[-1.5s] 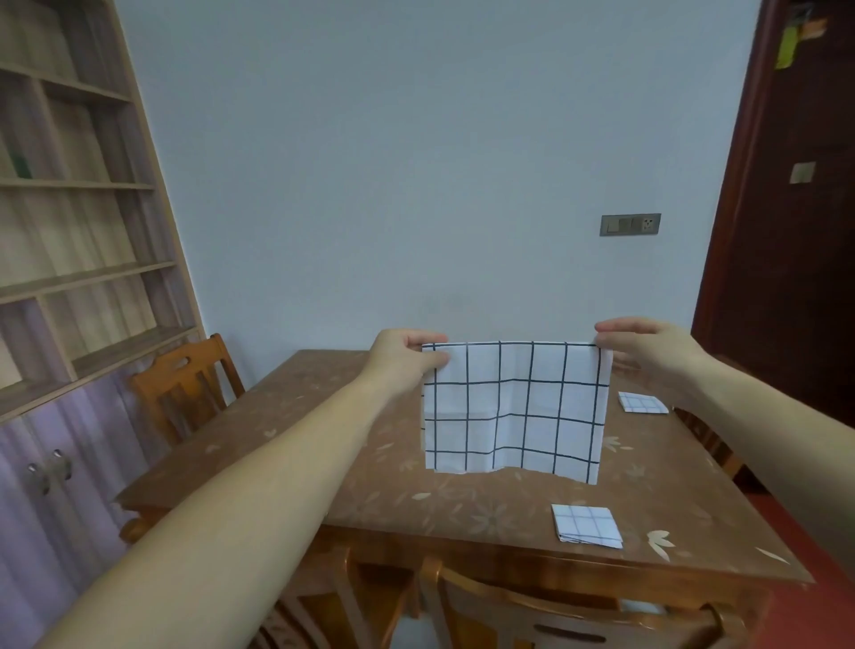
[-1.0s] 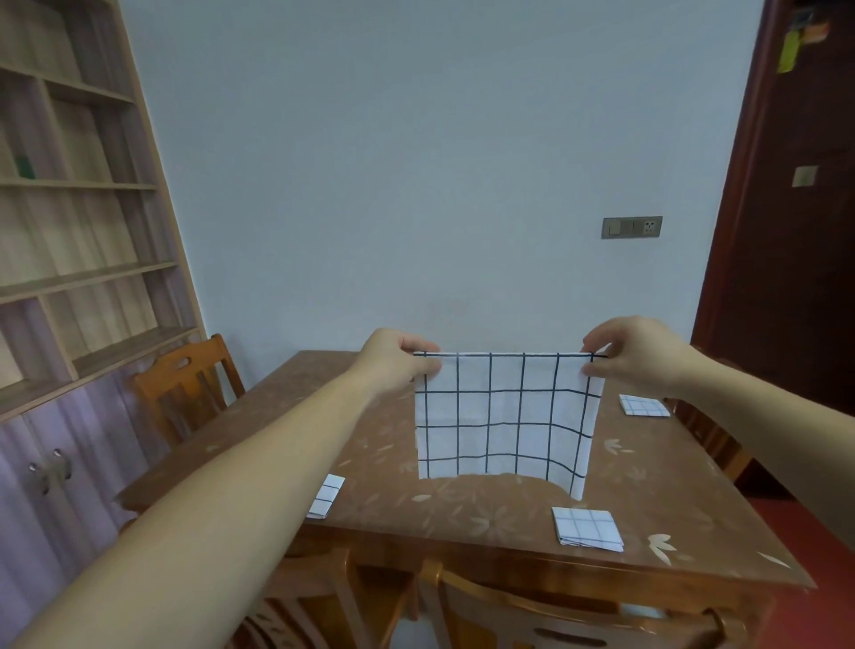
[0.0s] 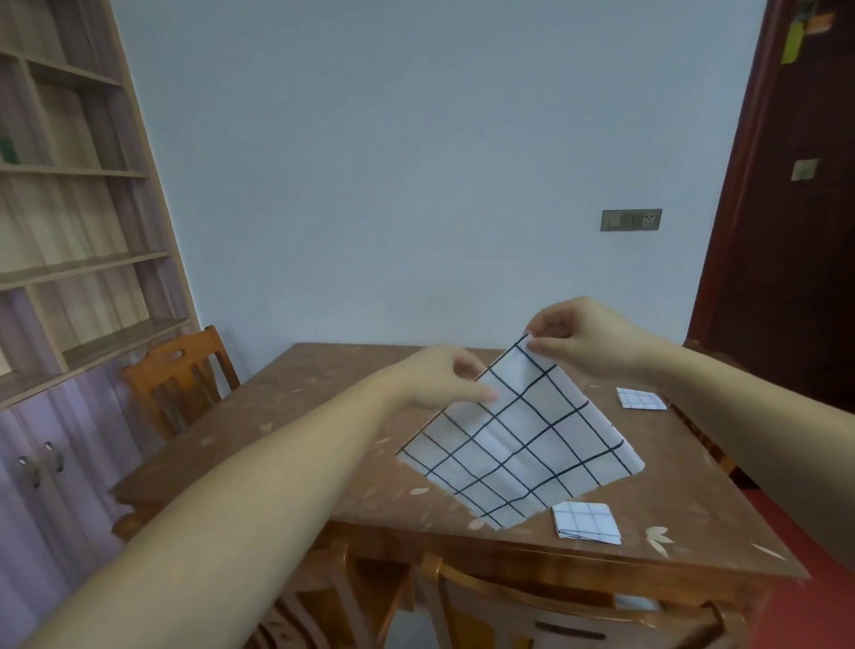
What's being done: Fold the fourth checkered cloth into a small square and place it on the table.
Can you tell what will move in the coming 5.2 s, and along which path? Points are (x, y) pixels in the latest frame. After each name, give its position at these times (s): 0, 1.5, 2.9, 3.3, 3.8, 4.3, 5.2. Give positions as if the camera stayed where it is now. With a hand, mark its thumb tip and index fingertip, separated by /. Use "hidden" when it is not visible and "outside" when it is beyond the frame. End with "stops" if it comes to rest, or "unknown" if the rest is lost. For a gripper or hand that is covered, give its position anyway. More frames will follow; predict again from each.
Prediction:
white cloth with black grid: (521, 442) (520, 398) (529, 426) (555, 426) (546, 437) (561, 425) (578, 414)
left hand: (494, 392)/(484, 389) (467, 322)/(470, 323) (498, 323)/(503, 329) (507, 323)/(515, 328) (498, 292)/(509, 319) (530, 293)/(520, 342) (543, 376)/(519, 393)
right hand: (528, 340)/(525, 343) (570, 315)/(563, 315) (535, 348)/(540, 358) (535, 340)/(537, 357) (547, 308)/(584, 339) (538, 302)/(583, 321) (585, 285)/(605, 320)

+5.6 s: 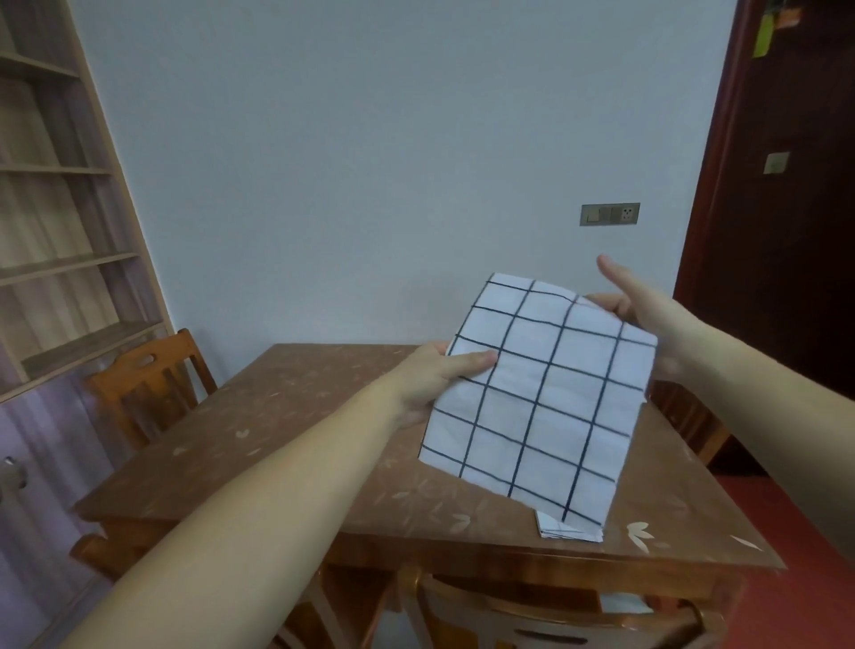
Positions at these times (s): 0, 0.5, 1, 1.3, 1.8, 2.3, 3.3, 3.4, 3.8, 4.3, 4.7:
white cloth with black grid: (541, 395) (515, 385) (517, 386) (523, 376) (520, 364) (497, 391) (499, 447) (486, 452) (467, 449) (463, 417) (479, 422)
left hand: (491, 360)/(498, 366) (475, 336)/(476, 342) (462, 348)/(463, 354) (462, 356)/(458, 350) (444, 324)/(441, 325) (437, 312)/(437, 325) (491, 384)/(488, 381) (491, 384)/(487, 381) (482, 384)/(479, 383) (473, 353)/(470, 323) (476, 339)/(483, 336)
right hand: (589, 262)/(552, 314) (543, 352)/(534, 347) (553, 344)/(544, 346) (559, 341)/(559, 332) (563, 326)/(562, 312) (546, 364)/(550, 363) (506, 367)/(495, 357) (505, 370)/(502, 370) (505, 376)/(508, 373) (496, 357)/(511, 369) (510, 352)/(542, 370)

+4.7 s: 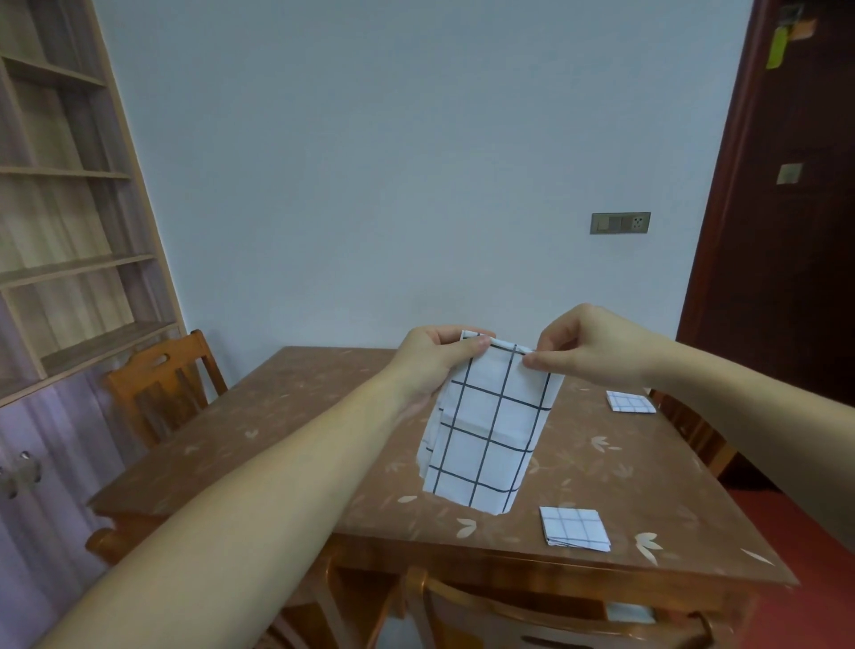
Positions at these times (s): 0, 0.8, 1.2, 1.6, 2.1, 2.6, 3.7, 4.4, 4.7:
white cloth with black grid: (489, 424) (502, 413) (490, 396) (483, 378) (492, 347) (506, 362) (515, 374) (470, 395) (363, 422)
left hand: (487, 343)/(494, 340) (476, 325)/(484, 324) (460, 307)/(469, 308) (464, 301)/(446, 305) (479, 340)/(473, 351) (485, 346)/(476, 374) (479, 368)/(479, 374) (450, 396)/(455, 397) (342, 425)/(355, 423)
right hand: (521, 356)/(552, 374) (538, 328)/(539, 322) (509, 372)/(518, 382) (515, 371)/(515, 382) (515, 391)/(515, 402) (530, 361)/(519, 383) (558, 363)/(547, 341) (497, 407)/(491, 410) (389, 393)/(385, 409)

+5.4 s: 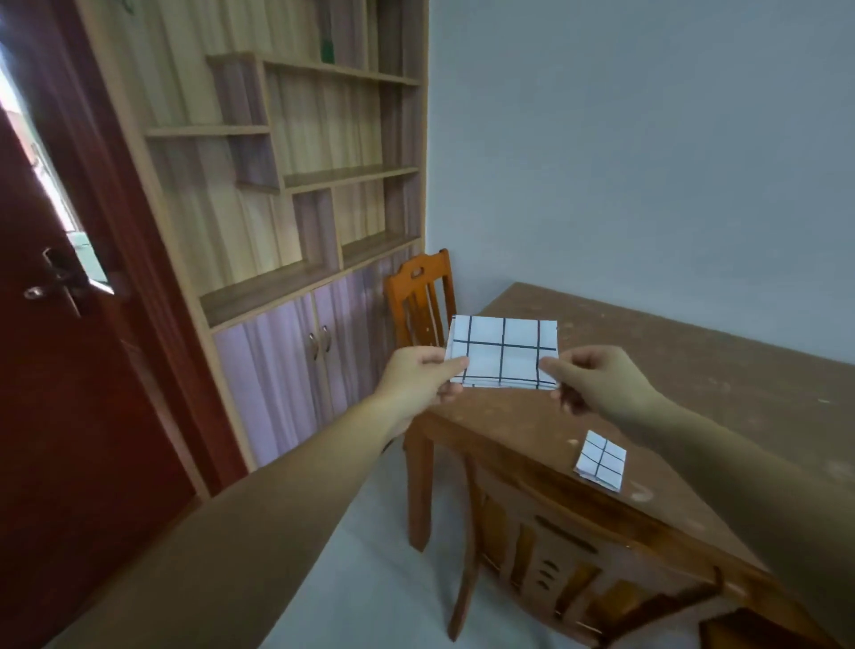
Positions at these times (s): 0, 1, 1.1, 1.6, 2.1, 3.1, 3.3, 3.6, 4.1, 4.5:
white cloth with black grid: (502, 352) (416, 292) (421, 292) (466, 318) (496, 319) stops
left hand: (466, 359)/(464, 362) (392, 295)/(397, 293) (398, 292)/(403, 293) (446, 314)/(448, 315) (478, 323)/(478, 320) stops
right hand: (542, 359)/(548, 382) (432, 294)/(433, 304) (433, 295)/(432, 303) (478, 326)/(473, 326) (508, 326)/(509, 324) (497, 324)/(512, 320) (501, 327)/(514, 322) (502, 328)/(509, 321) (501, 324)/(507, 318) (498, 322)/(510, 315)

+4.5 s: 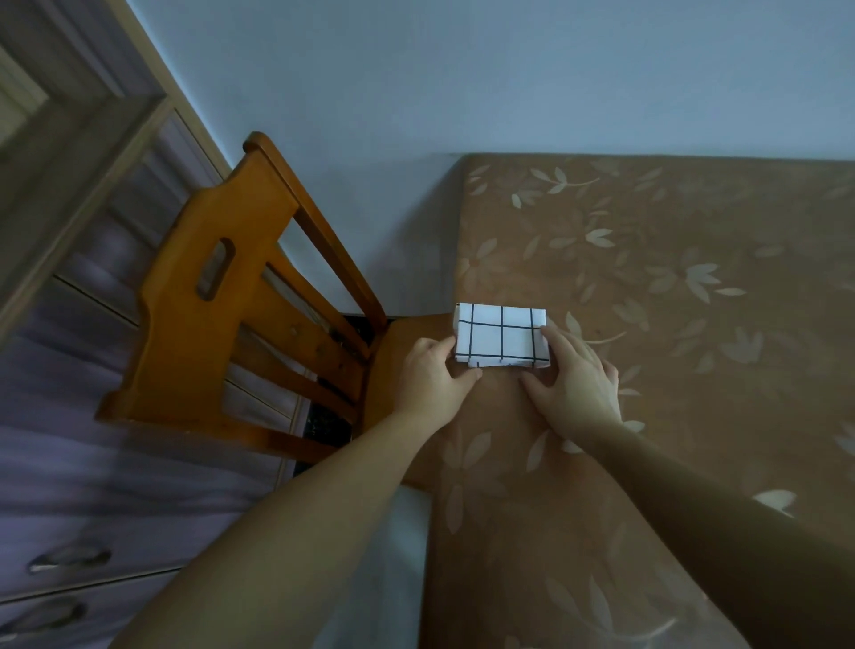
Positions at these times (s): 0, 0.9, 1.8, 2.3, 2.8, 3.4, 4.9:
left hand: (478, 367)/(461, 336) (496, 586)/(452, 475) unknown
right hand: (524, 368)/(540, 324) (710, 637)/(746, 540) unknown

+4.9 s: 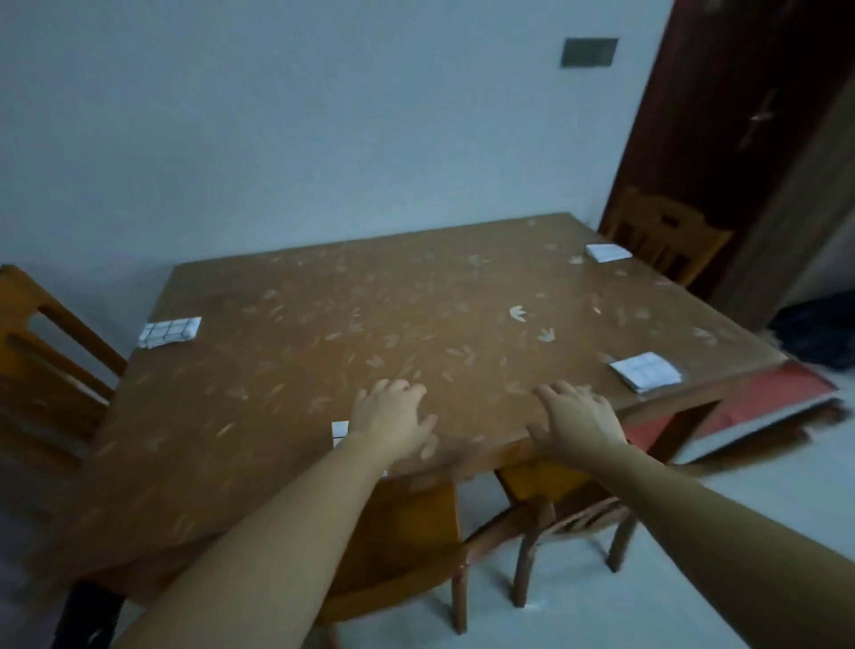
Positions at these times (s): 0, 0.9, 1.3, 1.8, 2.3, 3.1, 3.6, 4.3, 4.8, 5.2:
folded white cloth with pale grid: (645, 372) (645, 372) (645, 372) (645, 373) (628, 382) (618, 387) stops
left hand: (437, 410)/(426, 388) (693, 399)/(662, 382) (650, 384)/(632, 392) (639, 371)/(628, 381) (614, 381)/(602, 390) (603, 391)/(592, 395) (641, 349)/(618, 347) (835, 313)/(790, 297) outside (783, 226)/(751, 227)
right hand: (522, 418)/(530, 386) (769, 392)/(757, 368) (713, 368)/(704, 370) (672, 360)/(680, 371) (653, 373)/(661, 382) (644, 381)/(651, 389) (679, 334)/(672, 330) outside outside (821, 206)/(799, 201)

